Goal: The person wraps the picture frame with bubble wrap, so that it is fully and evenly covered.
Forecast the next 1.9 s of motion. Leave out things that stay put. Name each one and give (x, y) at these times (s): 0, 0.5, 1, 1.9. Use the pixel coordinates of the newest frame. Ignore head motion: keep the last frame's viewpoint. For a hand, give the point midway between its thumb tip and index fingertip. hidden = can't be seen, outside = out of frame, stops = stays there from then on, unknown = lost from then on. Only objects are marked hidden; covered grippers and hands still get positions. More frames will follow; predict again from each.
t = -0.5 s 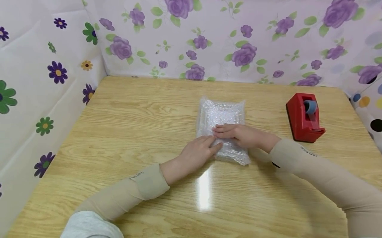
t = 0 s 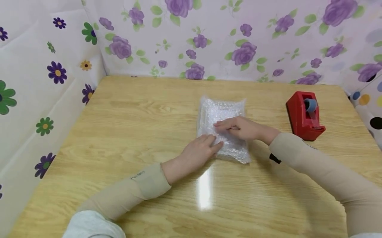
right hand: (217, 129) (202, 127) (198, 128) unknown

